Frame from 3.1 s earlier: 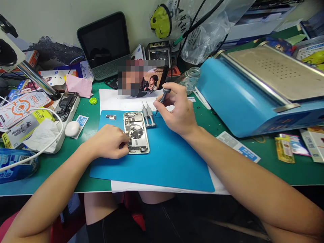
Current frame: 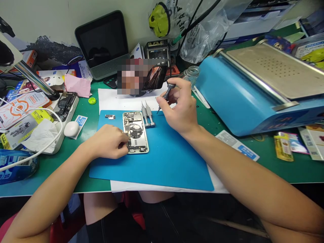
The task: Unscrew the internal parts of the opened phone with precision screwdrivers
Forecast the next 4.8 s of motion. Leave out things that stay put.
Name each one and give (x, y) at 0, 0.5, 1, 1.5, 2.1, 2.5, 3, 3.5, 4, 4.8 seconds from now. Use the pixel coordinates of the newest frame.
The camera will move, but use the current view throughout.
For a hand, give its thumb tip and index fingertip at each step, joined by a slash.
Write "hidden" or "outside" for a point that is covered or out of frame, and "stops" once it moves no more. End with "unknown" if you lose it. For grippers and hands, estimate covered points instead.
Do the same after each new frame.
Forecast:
gray precision screwdriver: (166, 96) (166, 96) (165, 96) (163, 99) (133, 134) (133, 135) (134, 139) (137, 138) (134, 139) (133, 140)
left hand: (123, 146)/(117, 148) (123, 146)/(117, 149) (123, 146)/(117, 149) (125, 145)/(118, 149) (130, 147)/(120, 150) (130, 147)/(120, 150) (130, 147)/(119, 150) (129, 146)/(120, 150) (127, 147)/(118, 150) (130, 147)/(119, 150)
right hand: (157, 99)/(166, 82) (157, 100)/(165, 82) (156, 100)/(164, 83) (155, 104)/(163, 84) (139, 141)/(139, 123) (138, 142)/(147, 125) (135, 145)/(141, 130) (135, 144)/(140, 130) (136, 142)/(142, 129) (135, 144)/(139, 132)

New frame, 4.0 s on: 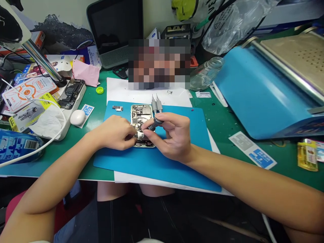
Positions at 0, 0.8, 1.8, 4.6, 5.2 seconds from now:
gray precision screwdriver: (152, 126) (150, 129) (188, 121) (186, 133) (186, 133)
white earbud charging case: (77, 117) (77, 117) hidden (130, 238) (132, 232)
white wireless earbud: hidden hidden hidden outside (138, 230)
left hand: (133, 139)/(124, 141) (136, 139)/(125, 142) (91, 124)/(87, 111) (118, 203)/(136, 218) (125, 235)/(136, 214)
right hand: (145, 134)/(155, 120) (143, 137)/(151, 123) (177, 121)/(176, 107) outside (139, 227)/(135, 235)

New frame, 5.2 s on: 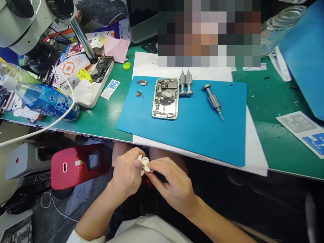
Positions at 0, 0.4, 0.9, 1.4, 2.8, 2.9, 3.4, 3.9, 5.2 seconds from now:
white earbud charging case: (143, 163) (139, 165) (144, 170) (140, 165) (140, 164) (140, 163) (135, 159) hidden (105, 114)
white wireless earbud: (147, 169) (155, 171) (158, 169) (159, 165) (143, 168) (143, 167) (137, 162) hidden hidden
left hand: (138, 161)/(146, 164) (151, 161)/(149, 167) (144, 158)/(146, 168) (149, 161)/(147, 166) (137, 164)/(144, 166) (136, 165)/(144, 164) (131, 163)/(140, 160) unknown
right hand: (148, 170)/(145, 168) (153, 173)/(152, 170) (156, 172)/(157, 165) (161, 164)/(156, 164) (144, 170)/(142, 170) (143, 168)/(142, 169) (137, 163)/(137, 163) (139, 160)/(133, 160) unknown

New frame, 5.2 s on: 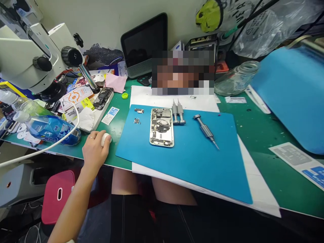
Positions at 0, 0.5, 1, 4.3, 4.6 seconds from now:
white earbud charging case: (106, 139) (104, 139) (104, 137) (104, 132) (104, 132)
left hand: (108, 136)/(106, 132) (111, 138)/(107, 132) (110, 138)/(107, 130) (178, 176)/(190, 164) unknown

